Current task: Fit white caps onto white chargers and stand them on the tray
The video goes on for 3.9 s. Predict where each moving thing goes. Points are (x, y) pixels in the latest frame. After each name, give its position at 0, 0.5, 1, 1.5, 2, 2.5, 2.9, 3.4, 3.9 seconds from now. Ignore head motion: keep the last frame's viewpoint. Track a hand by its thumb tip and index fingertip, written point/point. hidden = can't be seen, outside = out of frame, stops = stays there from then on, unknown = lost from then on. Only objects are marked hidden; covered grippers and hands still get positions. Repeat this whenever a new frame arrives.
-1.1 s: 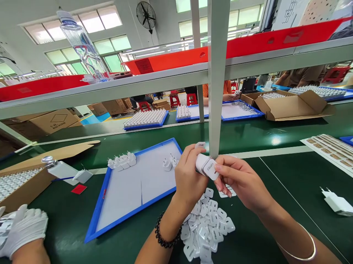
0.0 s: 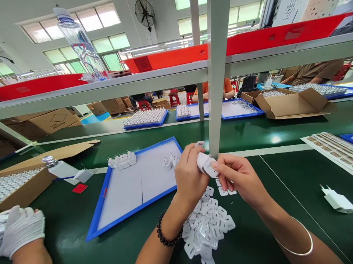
white charger: (204, 163) (204, 164) (205, 164) (204, 163) (205, 164) (205, 168) (202, 165) (155, 152) (160, 165)
white charger cap: (211, 168) (211, 167) (209, 166) (207, 165) (206, 164) (206, 168) (204, 166) hidden hidden
white charger cap: (200, 143) (201, 144) (201, 145) (201, 146) (209, 149) (210, 150) (206, 151) (151, 142) hidden
left hand: (206, 159)/(206, 152) (207, 161)/(206, 154) (206, 162)/(207, 154) (205, 163)/(207, 156) (213, 167)/(214, 160) (210, 170)/(216, 163) (203, 171)/(212, 161) (156, 158)/(158, 146) (167, 162)/(164, 158)
right hand: (211, 163)/(222, 179) (211, 163)/(220, 179) (211, 162)/(222, 180) (209, 162)/(222, 180) (206, 164)/(228, 174) (206, 163)/(216, 181) (199, 166)/(213, 179) (213, 153)/(220, 166) (235, 141)/(240, 154)

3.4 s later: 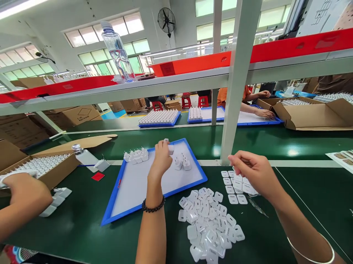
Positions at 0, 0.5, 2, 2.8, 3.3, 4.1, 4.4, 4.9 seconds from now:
white charger: (170, 150) (171, 163) stops
white charger: outside outside (255, 181) (236, 186) (230, 174) (227, 174) (229, 176) (231, 178)
white charger: hidden hidden (257, 168) (250, 188) (238, 169) (229, 160) (230, 161) (233, 162)
white charger cap: hidden hidden hidden (247, 163) (269, 151) (238, 165) (239, 166) (240, 168)
white charger cap: (166, 140) hidden hidden hidden (232, 151) (223, 147) (225, 148) (227, 149)
left hand: (169, 155)/(172, 145) (178, 161)/(175, 157) (244, 180)/(260, 167) (253, 202)/(259, 180) (243, 180)/(242, 160) (224, 167)/(231, 155) (225, 168)/(231, 155) (225, 167)/(233, 156)
right hand: (229, 157)/(235, 171) (253, 147)/(258, 161) (248, 184)/(255, 153) (248, 159)/(248, 163) (264, 150)/(262, 154) (244, 162)/(247, 177) (245, 162)/(247, 178) (244, 162)/(250, 179)

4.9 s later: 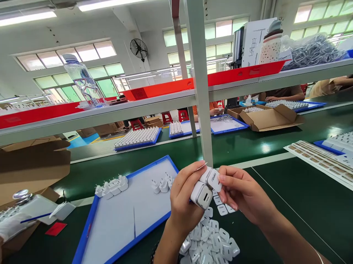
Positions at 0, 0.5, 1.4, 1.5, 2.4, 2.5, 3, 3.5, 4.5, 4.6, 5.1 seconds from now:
white charger: (201, 195) (203, 195) (195, 190) (195, 191) (199, 186) (203, 189) (199, 185) (197, 186) (199, 186) (199, 186) (202, 187)
white charger: (208, 176) (211, 177) (210, 182) (211, 183) (213, 179) (218, 183) (210, 176) (204, 171) (204, 171) (204, 170) (207, 171)
white charger cap: (215, 180) (216, 180) (212, 181) (212, 182) (214, 179) (218, 183) (211, 176) (205, 171) (206, 171) (206, 171) (208, 171)
white charger cap: (202, 164) (204, 165) (206, 165) (206, 167) (208, 165) (211, 168) (224, 169) (204, 189) (204, 188) stops
left hand: (204, 182)/(207, 170) (208, 183)/(211, 170) (220, 193)/(214, 173) (222, 197)/(215, 174) (224, 193)/(217, 173) (227, 197)/(220, 177) (215, 183)/(211, 169) (205, 178)/(204, 166) (201, 179)/(205, 167) (201, 178)/(205, 166) (204, 180)/(209, 167)
right hand: (217, 175)/(225, 189) (216, 175)/(226, 191) (213, 178)/(224, 191) (213, 177)/(220, 190) (214, 166)/(219, 173) (213, 169)/(212, 167) (222, 174)/(224, 176) (205, 186)/(212, 201) (205, 182)/(214, 198) (204, 183)/(214, 198) (203, 185)/(218, 199)

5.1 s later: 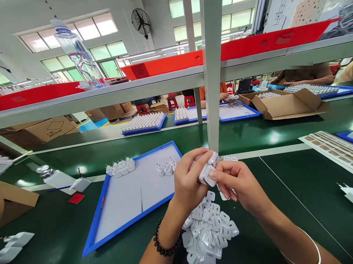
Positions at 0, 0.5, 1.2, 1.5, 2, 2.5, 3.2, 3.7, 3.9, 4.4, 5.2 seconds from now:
white charger: (206, 175) (198, 175) (210, 189) (211, 189) (206, 188) (210, 202) (193, 167) (152, 190) (156, 187) (157, 182) (157, 183)
white charger: (212, 158) (214, 165) (230, 182) (232, 182) (227, 182) (234, 194) (208, 163) (166, 178) (160, 180) (162, 175) (162, 176)
white charger: (348, 192) (348, 192) (348, 192) (348, 192) (348, 192) (348, 192) (348, 192) (348, 192) (348, 192) (348, 192) (318, 173)
white charger cap: (213, 159) (215, 165) (231, 182) (234, 182) (229, 181) (237, 193) (209, 162) hidden hidden hidden hidden
white charger cap: (210, 175) (199, 175) (212, 189) (212, 189) (208, 187) (213, 200) (196, 165) hidden hidden hidden hidden
left hand: (208, 167)/(214, 155) (223, 175)/(216, 156) (229, 187)/(231, 173) (239, 189)/(234, 173) (239, 193)/(233, 172) (231, 194)/(238, 182) (206, 168)/(202, 156) (158, 183)/(153, 181) (162, 183)/(158, 181) (161, 182)/(157, 180) (191, 171)/(188, 154)
right hand: (207, 173)/(222, 188) (223, 171)/(232, 166) (207, 199)/(216, 166) (217, 185)/(220, 169) (219, 186)/(213, 167) (222, 189)/(220, 178) (207, 162)/(204, 146) (219, 161)/(212, 147) (222, 161)/(213, 150) (263, 148)/(262, 139) (319, 176)/(329, 183)

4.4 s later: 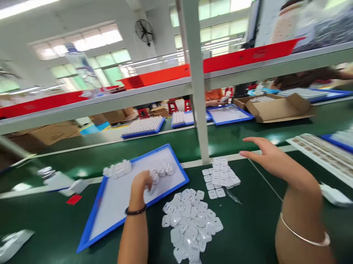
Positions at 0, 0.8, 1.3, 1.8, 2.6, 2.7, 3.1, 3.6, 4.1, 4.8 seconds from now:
white charger: (334, 195) (291, 173) (179, 162) (176, 164) (178, 171) (179, 173) (181, 175) (183, 178) (183, 177) (177, 177)
white charger cap: hidden hidden (205, 187) (192, 183) (195, 170) (190, 174) (192, 177) (193, 179) (193, 178) (182, 177)
left hand: (154, 183)/(151, 182) (179, 171)/(177, 156) (184, 165)/(187, 156) (182, 167)/(184, 158) (181, 181)/(189, 158) (185, 184)/(191, 161) (192, 189)/(194, 166) (194, 196)/(197, 169) (193, 196)/(200, 168) (186, 189)/(192, 175)
right hand: (241, 150)/(242, 141) (292, 175)/(300, 181) (201, 187)/(204, 184) (189, 181)/(194, 182) (198, 167)/(205, 175) (194, 170)/(202, 178) (193, 170)/(202, 179) (190, 174)/(205, 184) (191, 177)/(207, 185) (181, 176)/(199, 184)

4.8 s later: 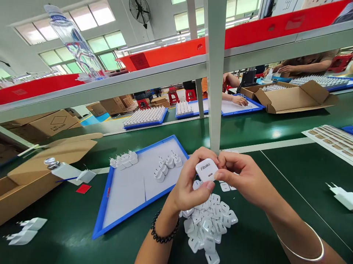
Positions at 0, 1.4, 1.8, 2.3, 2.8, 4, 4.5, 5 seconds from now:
white charger: (206, 170) (203, 184) (204, 182) (212, 182) (228, 200) (219, 179) (209, 182) (210, 185)
white charger cap: (207, 170) (204, 184) (206, 182) (214, 183) (231, 200) (221, 179) (210, 182) (211, 185)
left hand: (217, 184)/(219, 168) (195, 168)/(218, 185) (196, 174)/(218, 184) (209, 192)/(226, 172) (232, 232)/(241, 179) (216, 192)/(233, 160) (200, 182)/(224, 174) (231, 205)/(223, 175)
right hand: (209, 169)/(227, 178) (217, 161)/(222, 186) (214, 162)/(223, 185) (210, 182)/(206, 149) (225, 200)/(212, 163) (225, 164)/(209, 155) (225, 172)/(204, 155) (220, 176)/(204, 154)

